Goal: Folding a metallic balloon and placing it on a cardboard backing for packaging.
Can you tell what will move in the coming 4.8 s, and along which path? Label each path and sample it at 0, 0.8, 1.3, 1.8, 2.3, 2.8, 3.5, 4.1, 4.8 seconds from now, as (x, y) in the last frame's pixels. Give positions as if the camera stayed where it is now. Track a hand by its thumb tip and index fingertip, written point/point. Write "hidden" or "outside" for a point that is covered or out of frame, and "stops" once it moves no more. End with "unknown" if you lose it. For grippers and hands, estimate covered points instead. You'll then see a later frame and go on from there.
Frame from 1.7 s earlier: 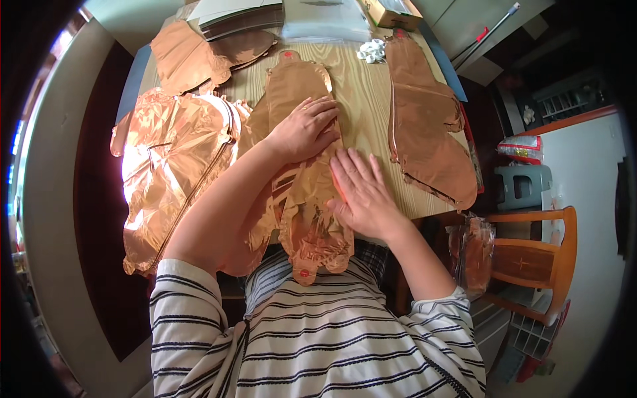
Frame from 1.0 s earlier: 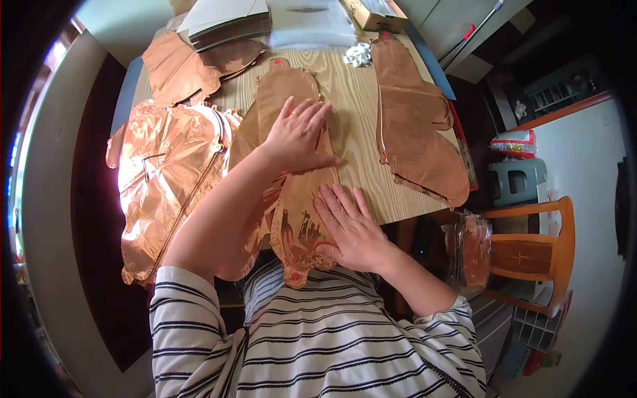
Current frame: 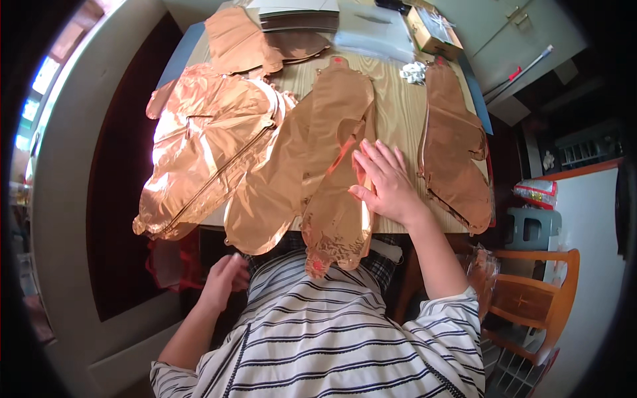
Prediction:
copper foil letter balloon bundle: (332, 164) (338, 164) (339, 167) (340, 167) (337, 170) (338, 171) (348, 167) (344, 168) (349, 168)
left hand: (243, 257)/(245, 268) (305, 199)/(309, 190) (310, 176)/(316, 151) (310, 125)/(313, 102) (304, 183)/(311, 151) (318, 184)/(322, 150) (321, 182)/(322, 151) (320, 185)/(325, 150) (325, 189)/(326, 153)
right hand: (354, 189)/(359, 152) (366, 176)/(363, 149) (302, 237)/(301, 205) (300, 240)/(299, 206) (362, 191)/(361, 167) (377, 180)/(372, 163) (322, 227)/(319, 202) (379, 187)/(376, 173) (321, 232)/(322, 208)

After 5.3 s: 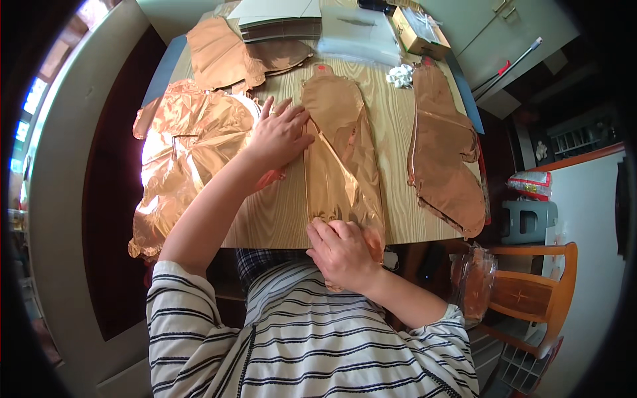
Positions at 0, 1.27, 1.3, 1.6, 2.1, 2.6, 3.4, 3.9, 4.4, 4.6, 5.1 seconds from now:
copper foil letter balloon bundle: (342, 174) (335, 179) (336, 180) (341, 186) (341, 186) (341, 210) (335, 232) (327, 189) (327, 187) (361, 157) (328, 175)
FALL printed cardboard backing card: (279, 7) (271, 3) (274, 2) outside (345, 158) (342, 178) (336, 208) (295, 216) (290, 222) (390, 175) (385, 213)
left hand: (309, 138)/(307, 114) (290, 29)/(290, 18) (290, 29)/(291, 19) outside (295, 208)/(252, 164) (306, 257)/(317, 241) (299, 249)/(309, 237) (300, 241)/(293, 241) (283, 258)/(280, 249) (300, 262)/(290, 247) (320, 261)/(332, 248)
right hand: (312, 255)/(310, 229) (359, 193)/(355, 179) (359, 192)/(355, 178) (379, 165)/(390, 132) (373, 182)/(364, 167) (388, 257)/(371, 224) (377, 238)/(374, 227) (370, 234)/(381, 230) (336, 246)/(335, 235) (394, 220)/(386, 232) (382, 235)/(372, 224)

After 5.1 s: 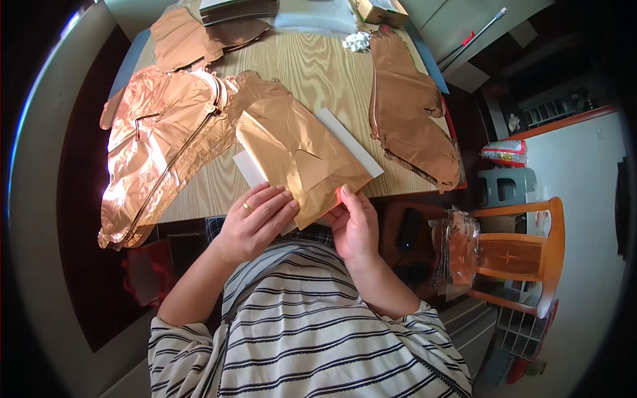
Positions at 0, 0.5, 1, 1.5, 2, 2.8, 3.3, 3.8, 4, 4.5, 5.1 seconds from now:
copper foil letter balloon bundle: (294, 149) (312, 163) (298, 170) (302, 159) (295, 140) (294, 142) (300, 125) (299, 128) (300, 126) (296, 136) (296, 128)
FALL printed cardboard backing card: (343, 144) (369, 154) (335, 174) (333, 174) (328, 169) (234, 169) (251, 122) (257, 117) stops
left hand: (287, 219)/(297, 201) (266, 195)/(269, 179) (237, 231)/(263, 202) (273, 221)/(271, 191) (270, 215)/(267, 190) (252, 203)/(258, 191) (259, 176)/(267, 166) (264, 195)/(273, 172) (291, 186)/(307, 160) (309, 96)/(323, 71) (322, 202)/(305, 150)
right hand: (349, 186)/(338, 178) (357, 199)/(346, 185) (324, 214)/(320, 218) (327, 213)/(322, 210) (335, 207)/(335, 190) (343, 193)/(342, 182) (340, 175)/(340, 168) (281, 221)/(280, 177) (280, 221)/(277, 181) (281, 227)/(269, 182) (332, 153)/(333, 114)

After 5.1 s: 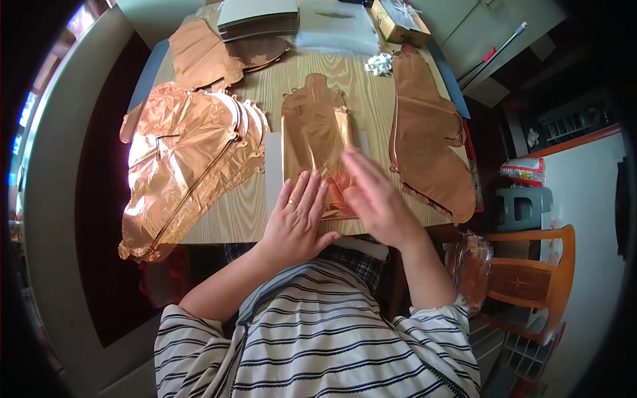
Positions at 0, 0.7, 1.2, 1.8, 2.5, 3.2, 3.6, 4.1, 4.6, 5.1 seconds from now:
copper foil letter balloon bundle: (317, 147) (318, 144) (311, 143) (316, 168) (307, 174) (313, 167) (313, 169) (314, 169) (315, 168) (315, 163)
FALL printed cardboard backing card: (274, 171) (274, 171) (274, 171) (265, 196) (386, 131) (266, 201) (266, 185) stops
left hand: (338, 234)/(324, 182) (340, 240)/(342, 195) (340, 241)/(340, 194) (313, 247)/(320, 214) (296, 235)/(303, 215) (308, 233)/(317, 209) (302, 240)/(297, 196) (281, 207)/(262, 173) (281, 208)/(257, 161) (285, 208)/(274, 167)
right hand: (349, 191)/(352, 151) (337, 124)/(350, 94) (325, 172)/(334, 133) (371, 236)/(373, 246) (416, 156)/(413, 157) (365, 230)/(368, 240) (354, 214)/(355, 223) (359, 214)/(356, 227) (352, 212)/(359, 224) (341, 223)/(348, 201)

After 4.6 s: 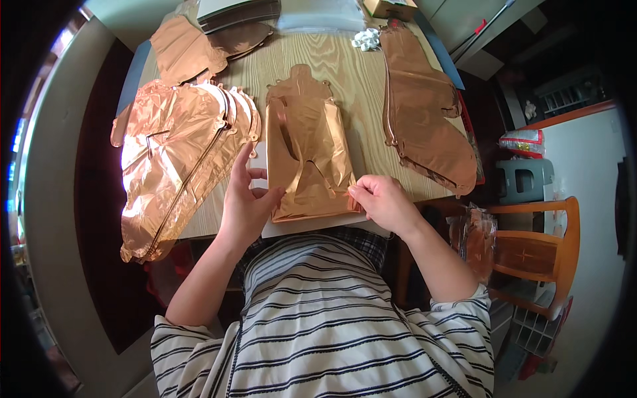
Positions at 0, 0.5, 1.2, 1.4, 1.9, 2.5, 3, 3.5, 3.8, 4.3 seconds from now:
copper foil letter balloon bundle: (309, 147) (307, 142) (305, 141) stops
left hand: (277, 191)/(248, 147) (281, 191)/(266, 150) (281, 192)/(286, 170) (284, 192)/(287, 173) (267, 202)/(265, 184) (280, 207)/(269, 179) (281, 217)/(265, 179) (278, 207)/(270, 185) (284, 194)/(279, 183) (293, 209)/(283, 183)
right hand: (350, 189)/(358, 201) (340, 201)/(344, 178) (303, 242)/(302, 198) (304, 242)/(301, 199) (298, 237)/(299, 193) (312, 220)/(306, 191) (311, 218)/(299, 188) (315, 199)/(308, 177) (315, 205)/(307, 184) (309, 210)/(301, 184)

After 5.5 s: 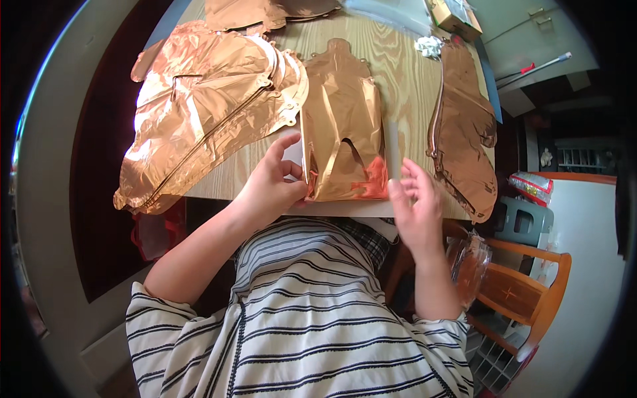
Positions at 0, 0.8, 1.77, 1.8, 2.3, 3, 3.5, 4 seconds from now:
copper foil letter balloon bundle: (342, 124) (354, 126) (350, 121) (351, 119) (350, 112) (355, 118) (350, 122) (350, 123)
left hand: (306, 186)/(299, 139) (299, 176)/(297, 131) (300, 157)/(291, 110) (300, 157)/(290, 110) (285, 144)/(294, 99) (301, 169)/(307, 122) (304, 174)/(311, 165) (338, 179)/(317, 167)
right hand: (391, 180)/(404, 163) (386, 178)/(383, 189) (370, 185)/(381, 160) (369, 185)/(382, 159) (358, 186)/(388, 146) (375, 192)/(399, 156) (372, 194)/(377, 178) (375, 196)/(377, 179)

